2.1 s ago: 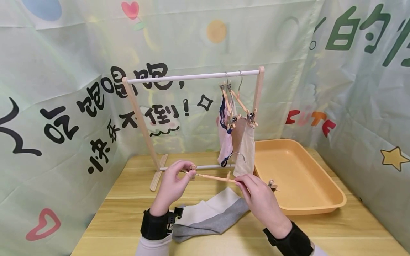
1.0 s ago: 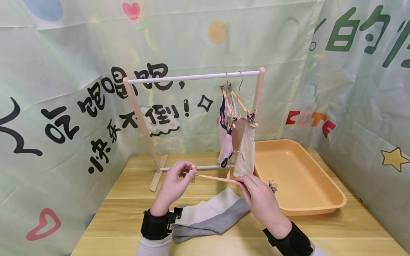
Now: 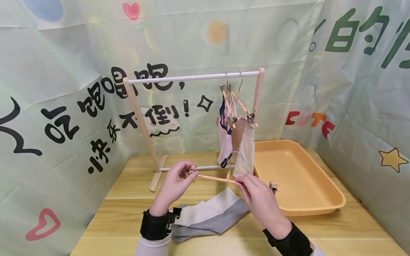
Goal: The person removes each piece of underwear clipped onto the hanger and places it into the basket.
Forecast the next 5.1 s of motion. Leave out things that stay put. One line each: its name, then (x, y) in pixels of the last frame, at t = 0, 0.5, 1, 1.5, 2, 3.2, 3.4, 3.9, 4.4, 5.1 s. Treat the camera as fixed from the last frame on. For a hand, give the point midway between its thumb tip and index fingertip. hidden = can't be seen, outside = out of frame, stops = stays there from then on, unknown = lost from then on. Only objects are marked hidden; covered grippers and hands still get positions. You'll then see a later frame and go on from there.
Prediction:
wooden clip hanger: (228, 181) (228, 181) (228, 180) (226, 176) (224, 171) (210, 154) (205, 152) (190, 144) (176, 136) (172, 135)
left hand: (200, 172) (200, 172) (199, 171) (197, 169) (194, 166) (176, 159) (172, 158) (158, 155) (146, 154) (145, 154)
right hand: (239, 184) (240, 185) (239, 184) (241, 181) (235, 190) (225, 199) stops

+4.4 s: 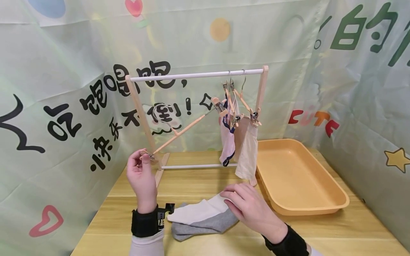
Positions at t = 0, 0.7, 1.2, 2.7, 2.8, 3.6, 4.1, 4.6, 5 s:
white and gray socks: (211, 214) (211, 214) (211, 214) (211, 214) (211, 214) (211, 214) (211, 214) (211, 214) (201, 214)

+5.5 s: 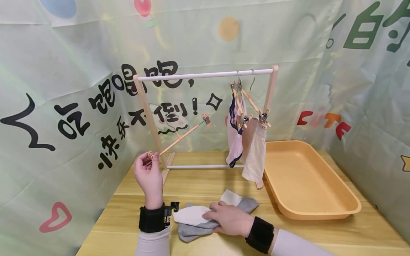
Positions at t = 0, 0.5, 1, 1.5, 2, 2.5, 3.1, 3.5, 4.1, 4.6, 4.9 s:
white and gray socks: (209, 220) (207, 221) (207, 222) (209, 217) (219, 207) (230, 197) (248, 186) (265, 181) (295, 173) (308, 163) (312, 161)
right hand: (211, 227) (214, 225) (217, 224) (220, 214) (229, 204) (241, 193) (259, 182) (277, 178) (307, 169) (323, 160) (330, 157)

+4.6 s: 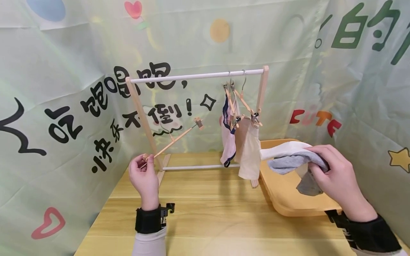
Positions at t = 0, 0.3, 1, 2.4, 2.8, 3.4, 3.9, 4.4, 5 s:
white and gray socks: (298, 160) (302, 158) (308, 156) (292, 184) (289, 189) (288, 193) stops
right hand: (314, 157) (320, 153) (321, 153) (302, 183) (299, 192) (298, 201) (298, 201) (293, 194) (287, 182)

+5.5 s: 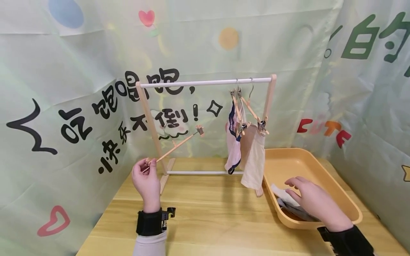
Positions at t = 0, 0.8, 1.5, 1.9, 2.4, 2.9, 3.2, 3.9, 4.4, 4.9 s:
wooden clip hanger: (176, 147) (174, 147) (176, 147) (176, 147) (176, 147) (180, 148) (185, 147) (182, 139) (173, 125) (165, 111)
left hand: (153, 161) (151, 160) (153, 160) (154, 160) (154, 160) (158, 160) (163, 160) (160, 151) (149, 136) (141, 120)
right hand: (290, 189) (290, 176) (281, 171) (278, 172) (276, 172) stops

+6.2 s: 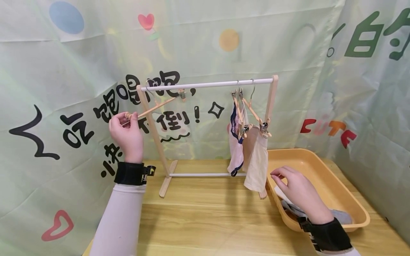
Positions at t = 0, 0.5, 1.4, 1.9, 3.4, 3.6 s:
left hand: (134, 113) (135, 115) (137, 119) (137, 117) (163, 136) (169, 138)

